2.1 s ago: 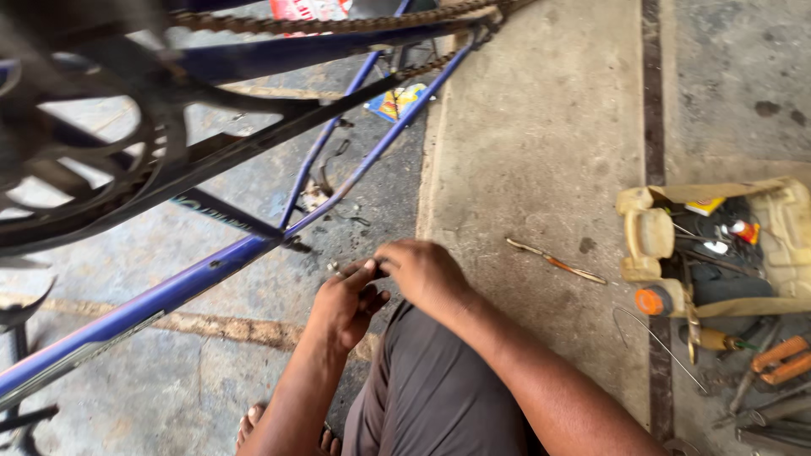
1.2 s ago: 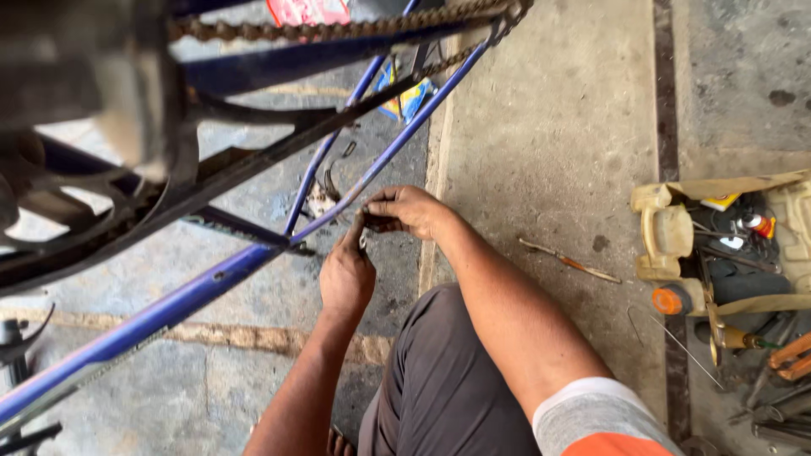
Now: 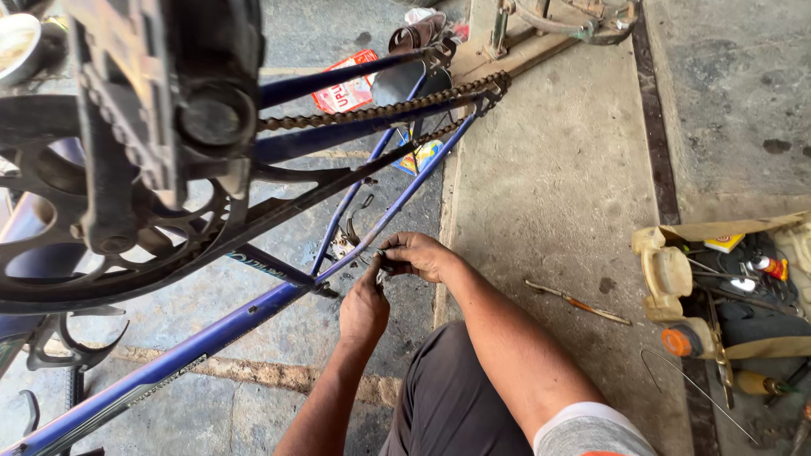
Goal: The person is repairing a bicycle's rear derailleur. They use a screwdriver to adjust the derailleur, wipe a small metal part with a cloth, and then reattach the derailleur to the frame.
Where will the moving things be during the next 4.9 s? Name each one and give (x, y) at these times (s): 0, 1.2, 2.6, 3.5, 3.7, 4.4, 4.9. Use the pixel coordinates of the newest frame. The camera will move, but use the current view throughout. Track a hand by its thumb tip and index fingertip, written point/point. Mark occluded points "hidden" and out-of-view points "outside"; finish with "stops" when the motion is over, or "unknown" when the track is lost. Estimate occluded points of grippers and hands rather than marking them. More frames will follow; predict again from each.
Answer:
small silver spanner: (380, 275) (326, 299) hidden (342, 275) (344, 250) (348, 247) (341, 252)
left hand: (374, 286)/(373, 257) (337, 303)/(330, 296) (354, 254)/(353, 254) (340, 282)/(347, 282) (344, 254)/(345, 247) (351, 252)/(341, 240) (342, 267)/(343, 258)
right hand: (388, 252)/(383, 248) (396, 253)/(404, 247) (354, 236)/(352, 231) (353, 238)/(351, 231) (354, 240)/(351, 234) (353, 240)/(353, 235) (348, 237)/(343, 227)

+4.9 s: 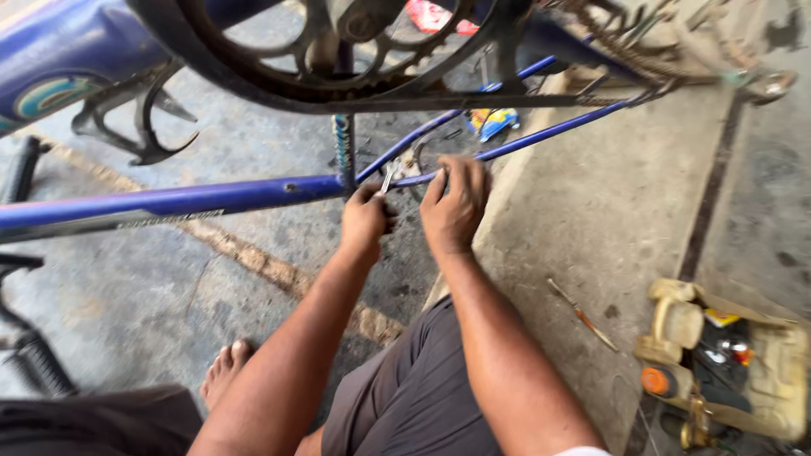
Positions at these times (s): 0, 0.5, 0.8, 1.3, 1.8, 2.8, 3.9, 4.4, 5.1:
small silver spanner: (385, 184) (390, 186) (393, 184) (399, 185) (388, 186) (390, 180) (413, 190) (415, 190) (406, 179)
left hand: (380, 198)/(383, 190) (382, 193)/(386, 183) (382, 188)/(385, 181) (406, 192)/(402, 186) (380, 195)/(385, 192) (388, 197)/(387, 181) (399, 184)/(402, 177) (399, 188)/(399, 155) (407, 182)/(398, 184)
right hand: (438, 174)/(441, 162) (418, 169)/(424, 146) (409, 156)/(398, 151) (407, 162)/(393, 160) (410, 163)/(396, 161) (412, 160)/(397, 154) (414, 173)/(396, 165) (423, 173)/(407, 165) (423, 169)/(406, 164)

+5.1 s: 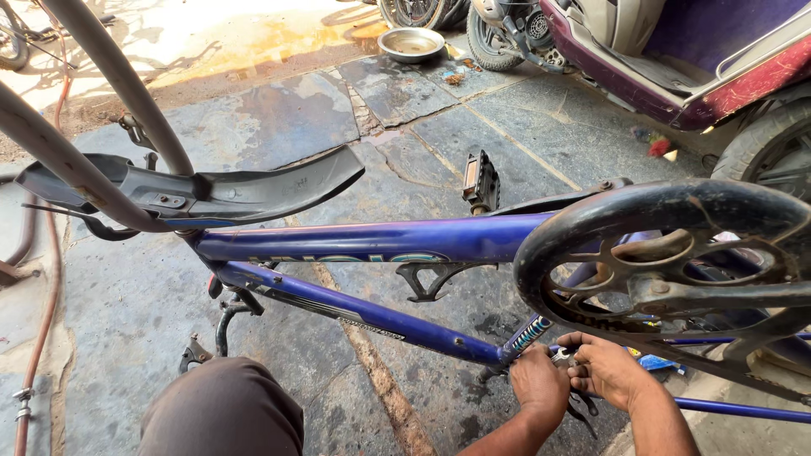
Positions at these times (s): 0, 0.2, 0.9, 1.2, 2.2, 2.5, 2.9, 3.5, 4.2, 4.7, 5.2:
small silver spanner: (559, 357) (559, 360) (557, 359) (559, 357) (560, 356) (551, 361) (540, 366) (550, 364) (557, 361) (563, 358) (568, 360)
left hand: (559, 360)/(549, 358) (559, 361)/(551, 353) (560, 366)/(551, 359) (560, 363)/(552, 358) (558, 361)/(551, 357) (542, 354)/(534, 343) (537, 370)/(538, 356) (549, 366)/(542, 346) (550, 352)/(547, 345) (554, 354)/(555, 343) (555, 354)/(555, 354)
right hand: (578, 356)/(560, 344) (579, 355)/(562, 343) (580, 349)/(564, 342) (579, 349)/(567, 343) (579, 349)/(567, 344) (564, 341)/(554, 344) (561, 344)/(553, 349) (561, 339)/(552, 346) (569, 355)/(559, 352) (576, 355)/(565, 349) (578, 353)/(568, 349)

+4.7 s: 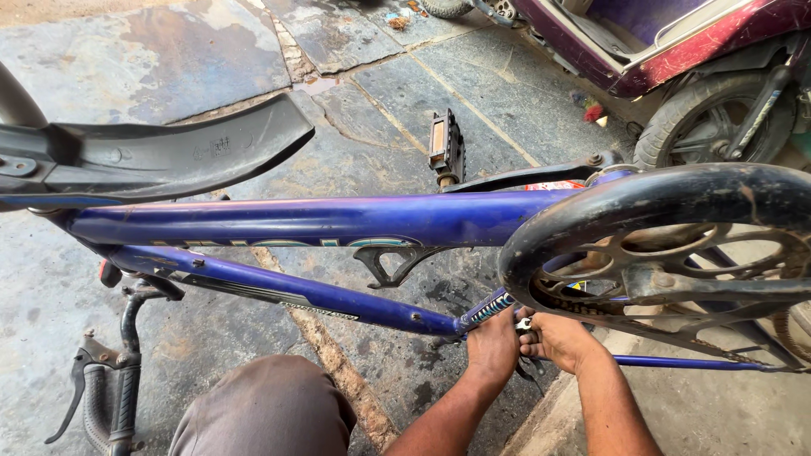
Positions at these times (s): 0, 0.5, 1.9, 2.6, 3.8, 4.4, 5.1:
small silver spanner: (521, 327) (524, 328) (520, 325) (492, 363) (487, 359) (490, 362) (494, 363)
left hand: (513, 324)/(513, 313) (512, 323)/(512, 322) (505, 322)/(503, 325) (493, 347)/(497, 348) (494, 346)/(501, 334) (495, 348)/(500, 346) (498, 346)/(495, 325)
right hand: (531, 323)/(521, 317) (533, 321)/(523, 317) (527, 309)/(517, 315) (503, 317)/(508, 316) (503, 320)/(540, 296) (516, 320)/(514, 324) (520, 317)/(517, 320)

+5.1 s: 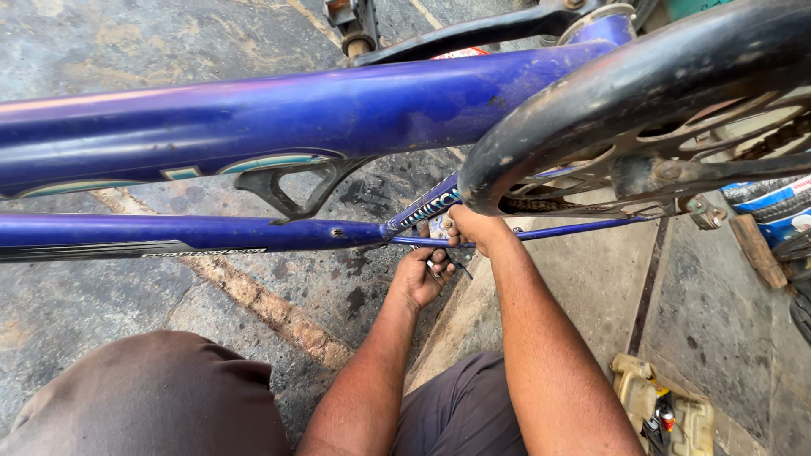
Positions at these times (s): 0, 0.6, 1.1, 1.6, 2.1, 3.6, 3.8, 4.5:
small silver spanner: (431, 265) (381, 275) (343, 282) (321, 278) (362, 271) (341, 296) (382, 342) (331, 273)
left hand: (432, 247)/(426, 227) (394, 265)/(398, 271) (355, 291)/(357, 292) (343, 284)/(344, 283) (386, 280)/(385, 279) (366, 301)/(365, 299) (406, 351)/(402, 333) (337, 269)/(342, 265)
right hand: (452, 213)/(448, 217) (460, 202)/(464, 192) (414, 261)/(410, 248) (409, 229)/(411, 233) (409, 271)/(413, 268) unknown

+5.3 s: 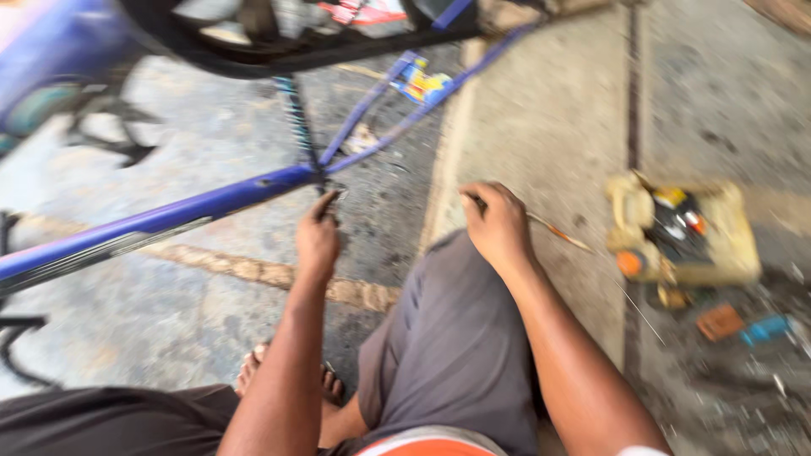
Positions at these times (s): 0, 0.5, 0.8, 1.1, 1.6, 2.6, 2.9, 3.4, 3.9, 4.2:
small silver spanner: (332, 203) (343, 174) (350, 156) (355, 143) (361, 142) (345, 144) (352, 144) (351, 155) (350, 144) hidden
left hand: (331, 216)/(335, 194) (265, 181)/(264, 174) (317, 121)/(317, 114) (325, 105)/(324, 98) (325, 90)/(325, 82) (310, 123)/(309, 114) (316, 105)/(314, 96) (317, 124)/(316, 114) (316, 108)/(314, 97) (332, 115)/(330, 104)
right hand: (466, 200)/(465, 193) (386, 138)/(394, 140) (383, 140)/(386, 136) (385, 142)/(387, 140) (384, 142)/(385, 141) (383, 143)/(386, 139) (381, 143)/(382, 144) stops

